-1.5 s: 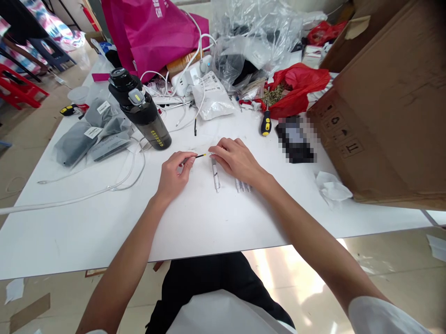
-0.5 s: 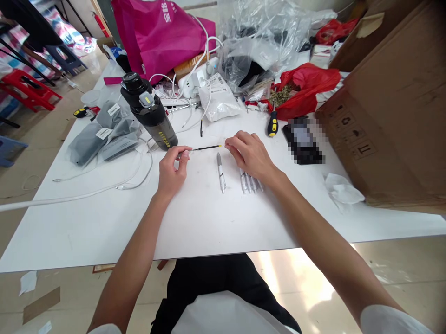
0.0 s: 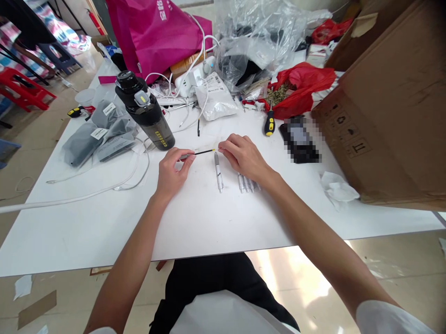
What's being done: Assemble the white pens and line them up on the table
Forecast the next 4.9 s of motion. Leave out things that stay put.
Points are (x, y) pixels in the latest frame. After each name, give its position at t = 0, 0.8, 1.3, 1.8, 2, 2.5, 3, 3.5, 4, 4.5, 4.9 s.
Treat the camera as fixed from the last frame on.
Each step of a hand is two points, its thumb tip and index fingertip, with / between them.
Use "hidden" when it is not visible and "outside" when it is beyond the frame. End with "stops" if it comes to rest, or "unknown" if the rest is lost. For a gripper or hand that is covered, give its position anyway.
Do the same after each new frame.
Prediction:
white pen with grey grip: (185, 157) (186, 158) (186, 158) (194, 162) (199, 166) (207, 166) (207, 165) (205, 163) stops
black pen refill: (203, 152) (205, 154) (205, 155) (204, 159) (207, 162) hidden hidden hidden hidden hidden hidden
left hand: (194, 155)/(195, 155) (196, 155)/(196, 158) (197, 156)/(196, 159) (203, 162)/(203, 161) (207, 165)/(208, 163) (211, 169)/(212, 164) (208, 167)/(211, 162) (206, 165)/(208, 160) (206, 164)/(207, 160) stops
right hand: (222, 149)/(219, 152) (219, 154)/(217, 156) (219, 155)/(218, 158) (215, 159)/(215, 161) (212, 163)/(211, 164) (214, 164)/(215, 167) (212, 164)/(214, 167) (213, 163)/(210, 165) (214, 162)/(210, 162) stops

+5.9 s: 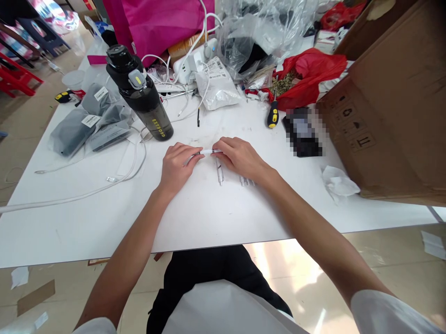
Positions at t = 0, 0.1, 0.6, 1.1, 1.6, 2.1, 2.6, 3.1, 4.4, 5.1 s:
white pen with grey grip: (206, 152) (206, 153) (210, 150) (217, 147) (222, 138) (245, 140) (257, 142) (258, 138) (269, 172) (254, 163)
white pen with grey grip: (220, 170) (220, 170) (220, 170) (220, 170) (220, 170) (220, 170) (220, 170) (220, 170) (195, 161) (190, 152)
bunch of white pens: (247, 180) (247, 180) (247, 180) (247, 180) (247, 180) (247, 180) (247, 180) (247, 180) (247, 180) (235, 165)
left hand: (203, 155)/(204, 151) (204, 155)/(204, 152) (204, 156)/(204, 152) (217, 161)/(208, 162) (210, 155)/(210, 154) (208, 154)/(208, 158) (207, 151)/(206, 157) (210, 156)/(210, 159) (209, 166)/(200, 165) (204, 154)/(197, 164)
right hand: (212, 154)/(213, 153) (214, 152)/(215, 155) (210, 154)/(214, 149) (219, 140)/(218, 137) (235, 119)/(233, 122) (264, 97)/(252, 117) (276, 102)/(275, 126) (284, 95)/(274, 122) (262, 172)/(260, 163) (248, 184)/(245, 162)

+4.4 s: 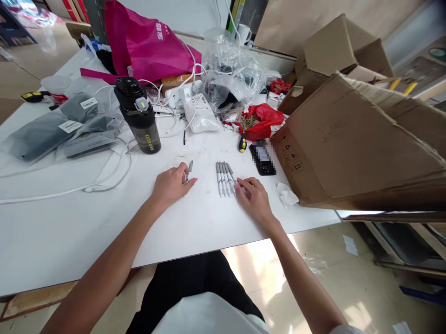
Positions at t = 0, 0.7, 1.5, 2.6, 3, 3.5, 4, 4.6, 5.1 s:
white pen with grey grip: (242, 186) (231, 178) (226, 176) hidden hidden hidden hidden hidden hidden
white pen with grey grip: (188, 173) (187, 165) (184, 159) (196, 157) (205, 161) stops
left hand: (194, 179)/(186, 178) (191, 169)/(184, 177) (188, 155)/(184, 165) (187, 157)/(188, 155) (189, 158)/(186, 161) (182, 152)/(179, 170) (190, 159)/(179, 159) (186, 156)/(179, 163) (187, 155)/(177, 166)
right hand: (237, 186)/(235, 179) (226, 196)/(224, 177) (224, 198)/(220, 177) (205, 167)/(199, 164) (206, 168)/(200, 167) (206, 168)/(199, 166) (207, 167)/(200, 165) (205, 169)/(198, 163) (207, 168)/(202, 167)

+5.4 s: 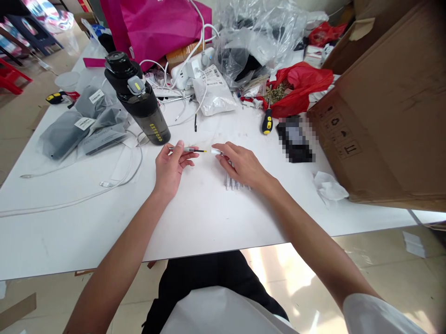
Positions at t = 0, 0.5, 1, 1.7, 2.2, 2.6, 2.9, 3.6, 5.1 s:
white pen with grey grip: (215, 151) (216, 155) (184, 146) (187, 148) (205, 154) (214, 159) stops
black pen refill: (199, 151) (204, 152) (205, 149) (207, 152) (212, 156) hidden hidden hidden hidden
left hand: (186, 139)/(177, 153) (190, 141)/(181, 156) (176, 134)/(177, 147) (184, 140)/(182, 147) (198, 147)/(193, 150) (209, 157)/(204, 155) (210, 158)/(205, 155) stops
right hand: (219, 157)/(212, 149) (218, 157)/(212, 153) (220, 154)/(219, 158) (219, 157)/(219, 159) (213, 162)/(217, 152) (214, 162)/(218, 160) (213, 163)/(216, 162) stops

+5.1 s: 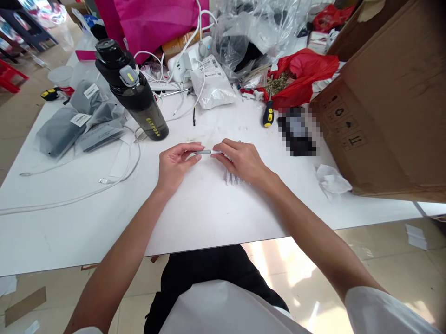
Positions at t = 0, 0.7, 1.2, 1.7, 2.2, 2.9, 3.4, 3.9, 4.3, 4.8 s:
white pen with grey grip: (212, 152) (216, 150) (260, 130) (274, 133) (278, 121) (258, 162) (254, 162) (254, 160) stops
bunch of white pens: (234, 173) (234, 173) (234, 173) (234, 173) (234, 173) (240, 161) (239, 163) (242, 162) stops
left hand: (206, 155)/(201, 147) (200, 147)/(197, 148) (181, 136)/(187, 145) (167, 130)/(175, 142) (199, 155)/(196, 154) (235, 187)/(244, 164) (245, 189)/(255, 154) (251, 185)/(255, 155) (251, 183)/(254, 154) (253, 187)/(252, 151)
right hand: (213, 155)/(213, 154) (212, 153)/(216, 152) (287, 100)/(256, 126) (296, 108)/(285, 132) (321, 86)/(283, 117) (250, 190)/(248, 161) (253, 187)/(249, 165) (254, 185)/(248, 163) (256, 181)/(249, 163) (256, 181)/(251, 161)

